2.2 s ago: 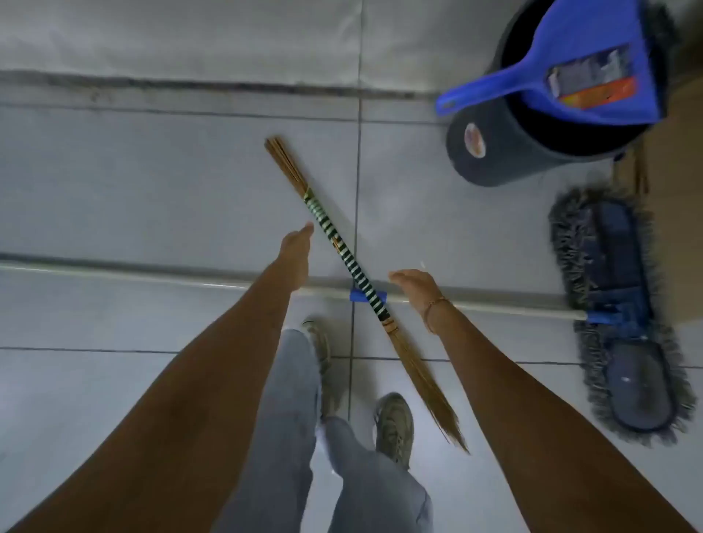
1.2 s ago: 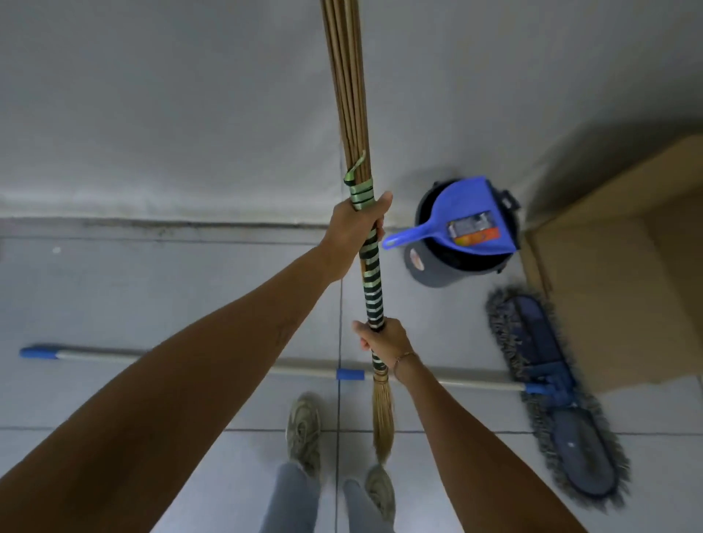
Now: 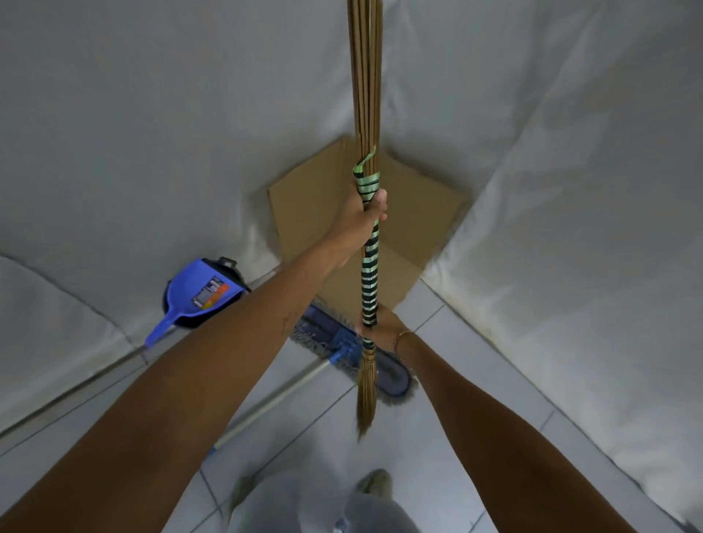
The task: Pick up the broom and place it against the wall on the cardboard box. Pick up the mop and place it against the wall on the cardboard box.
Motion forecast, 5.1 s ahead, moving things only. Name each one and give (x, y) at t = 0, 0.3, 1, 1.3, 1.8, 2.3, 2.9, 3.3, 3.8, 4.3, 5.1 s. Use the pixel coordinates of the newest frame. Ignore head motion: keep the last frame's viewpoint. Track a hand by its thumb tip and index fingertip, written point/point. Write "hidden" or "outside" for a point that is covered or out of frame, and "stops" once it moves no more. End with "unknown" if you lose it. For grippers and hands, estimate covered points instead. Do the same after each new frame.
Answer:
straw broom with green striped handle: (370, 255) (410, 233) (402, 159) (376, 151) (360, 146) (351, 155) (346, 161) stops
left hand: (383, 194)/(378, 193) (435, 165)/(431, 166) (416, 101)/(411, 96) (389, 97)/(385, 94) (366, 101)/(360, 101) (357, 113)/(351, 111) (355, 122)/(348, 122) (349, 125)/(343, 126) (341, 127)/(342, 126) (328, 204)/(323, 201) (259, 447)/(210, 462)
right hand: (357, 331)/(360, 324) (398, 297)/(403, 285) (400, 204)/(399, 197) (376, 189)/(376, 185) (363, 169)/(363, 168) (352, 172)/(353, 171) (348, 172)/(351, 174) (354, 166)/(353, 166) (362, 159)/(359, 161) (364, 199)/(358, 198) (271, 383)/(269, 375)

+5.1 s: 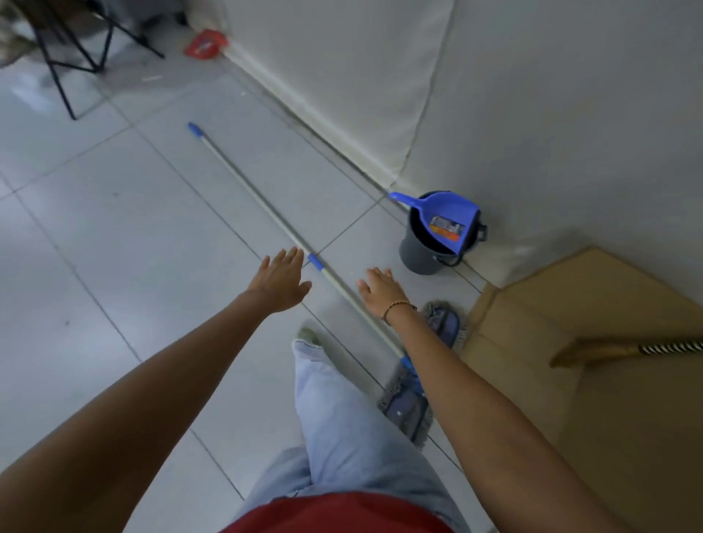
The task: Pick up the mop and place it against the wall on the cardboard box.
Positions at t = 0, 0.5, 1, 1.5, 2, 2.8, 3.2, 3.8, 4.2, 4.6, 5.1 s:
blue flat mop with white pole: (315, 262) (315, 262) (315, 262) (315, 262) (315, 262) (308, 203) (321, 92) (375, 80) (432, 155) (514, 221) (646, 241)
left hand: (309, 280)/(298, 246) (231, 211)/(225, 198) (202, 163)/(206, 152) (232, 139)/(234, 149) (257, 183)/(263, 197) (273, 112)/(269, 123) outside outside outside outside outside
right hand: (361, 281)/(369, 280) (285, 217)/(298, 225) (258, 165)/(272, 168) (271, 172)/(274, 180) (299, 240)/(309, 240) (306, 211)/(312, 217) (321, 109)/(315, 109) (374, 99)/(363, 98) (420, 158)/(415, 171) (488, 223)/(487, 238) (607, 243)/(612, 252)

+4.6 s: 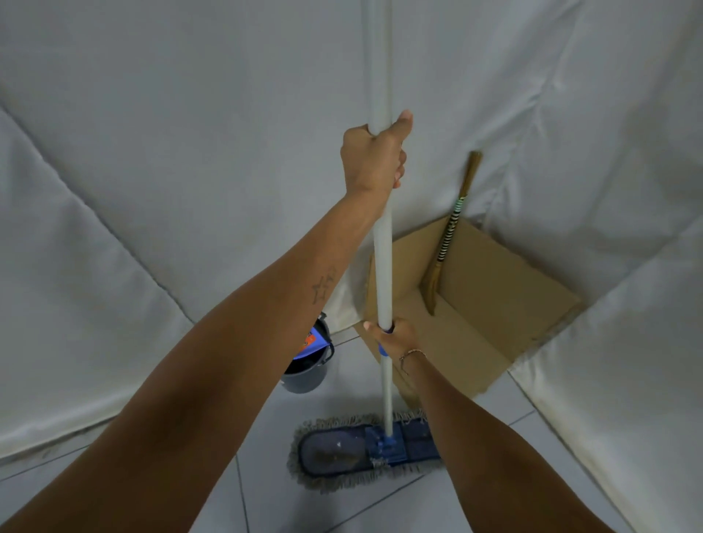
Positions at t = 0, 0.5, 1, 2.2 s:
blue flat mop with white pole: (384, 313) (428, 238) (446, 184) (433, 183)
left hand: (409, 120)/(396, 149) (462, 70)/(455, 92) (471, 38)/(465, 55) (438, 93)/(437, 104)
right hand: (366, 325)/(384, 337) (409, 259)/(419, 262) (427, 212)/(434, 216) (415, 217)/(420, 218)

